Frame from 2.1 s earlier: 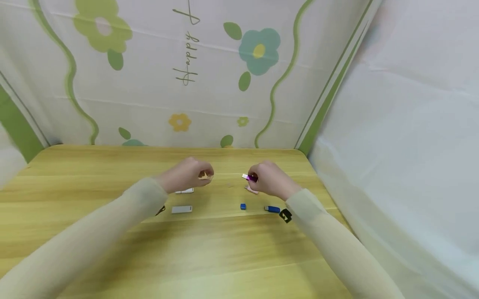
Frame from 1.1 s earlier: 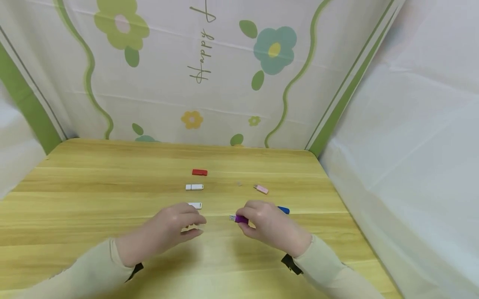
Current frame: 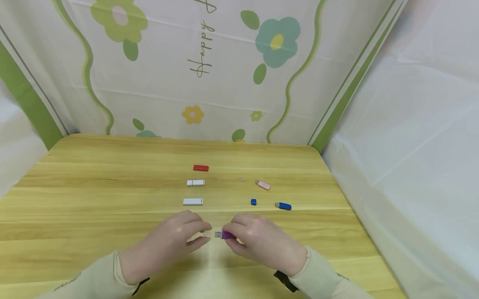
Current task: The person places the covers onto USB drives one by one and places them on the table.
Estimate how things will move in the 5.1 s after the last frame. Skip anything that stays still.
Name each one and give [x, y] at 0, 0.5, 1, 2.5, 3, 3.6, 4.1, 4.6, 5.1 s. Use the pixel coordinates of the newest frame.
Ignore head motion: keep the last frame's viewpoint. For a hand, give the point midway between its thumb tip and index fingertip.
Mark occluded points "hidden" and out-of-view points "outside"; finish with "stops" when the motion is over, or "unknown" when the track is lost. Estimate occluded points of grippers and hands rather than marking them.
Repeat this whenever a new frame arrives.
purple USB drive: [226, 235] [224, 235] [223, 234] [220, 235] [220, 234] [220, 233] [222, 226] [224, 214] [227, 197]
clear USB cap: [209, 233] [209, 234] [210, 234] [211, 235] [212, 235] [213, 233] [213, 226] [216, 214] [220, 197]
left hand: [207, 238] [209, 238] [211, 238] [212, 238] [213, 239] [213, 239] [214, 231] [217, 218] [220, 202]
right hand: [224, 240] [222, 240] [221, 238] [217, 239] [216, 239] [216, 237] [218, 231] [221, 218] [225, 201]

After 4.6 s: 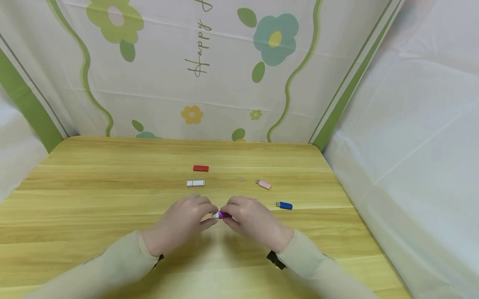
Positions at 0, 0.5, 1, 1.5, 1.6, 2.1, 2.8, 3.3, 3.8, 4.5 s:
purple USB drive: [223, 215] [227, 197] [227, 183] [229, 170] [229, 169] [229, 165] [226, 167] stops
clear USB cap: [216, 215] [220, 197] [222, 183] [225, 171] [225, 170] hidden hidden hidden hidden hidden
left hand: [216, 219] [219, 203] [221, 188] [222, 175] [222, 173] [221, 168] [223, 168] [223, 168] [222, 168] [229, 173]
right hand: [220, 219] [225, 202] [226, 187] [227, 174] [227, 173] [227, 169] [226, 169] [226, 169] [225, 170] [255, 171]

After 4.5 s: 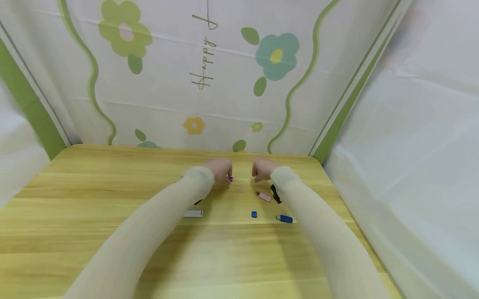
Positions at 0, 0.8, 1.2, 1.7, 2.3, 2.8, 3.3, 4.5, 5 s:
pink USB drive: [264, 197] [263, 195] [262, 196] [256, 200] [233, 222] [223, 238] [216, 250] [209, 250] [207, 250]
clear USB cap: [242, 192] [243, 192] [243, 192] [227, 197] [205, 224] [202, 241] [203, 248] stops
left hand: [229, 182] [244, 193] [243, 193] [227, 204] [206, 228] [202, 245] [205, 252] [203, 254] [203, 256]
right hand: [256, 181] [263, 198] [265, 200] [258, 206] [236, 227] [225, 244] [218, 256] [213, 256] [210, 256]

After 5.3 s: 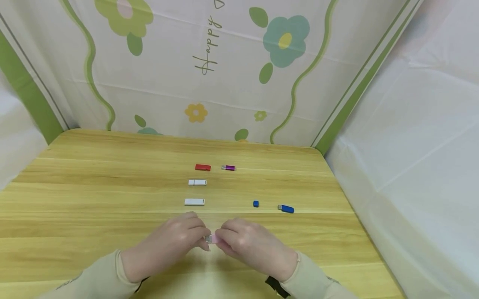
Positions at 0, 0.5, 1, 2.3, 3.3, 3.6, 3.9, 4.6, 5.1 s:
pink USB drive: [216, 238] [220, 233] [233, 193] [233, 176] [233, 183] stops
clear USB cap: [208, 238] [213, 233] [227, 193] hidden hidden hidden hidden hidden hidden
left hand: [208, 245] [212, 240] [226, 200] [228, 179] stops
right hand: [216, 244] [219, 238] [232, 196] [232, 178] [231, 185] [233, 183] [232, 182] [231, 184] [251, 180]

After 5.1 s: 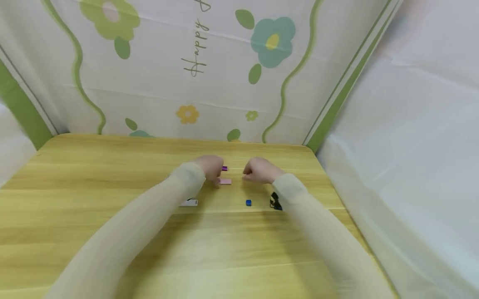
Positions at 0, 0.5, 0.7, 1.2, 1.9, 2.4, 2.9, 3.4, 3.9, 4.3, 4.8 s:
blue USB drive: hidden [278, 206] [278, 206] [277, 206] [279, 209] [269, 208] [246, 216] [224, 223] [216, 226] stops
blue USB cap: [249, 203] [249, 203] [249, 203] [250, 203] [247, 202] [230, 204] [210, 215] [202, 222] [200, 227] stops
left hand: [218, 182] [245, 199] [248, 202] [248, 203] [248, 209] [233, 213] [215, 223] [206, 229] [205, 233] stops
right hand: [243, 179] [275, 196] [278, 204] [277, 211] [281, 215] [268, 214] [245, 221] [224, 229] [215, 232] stops

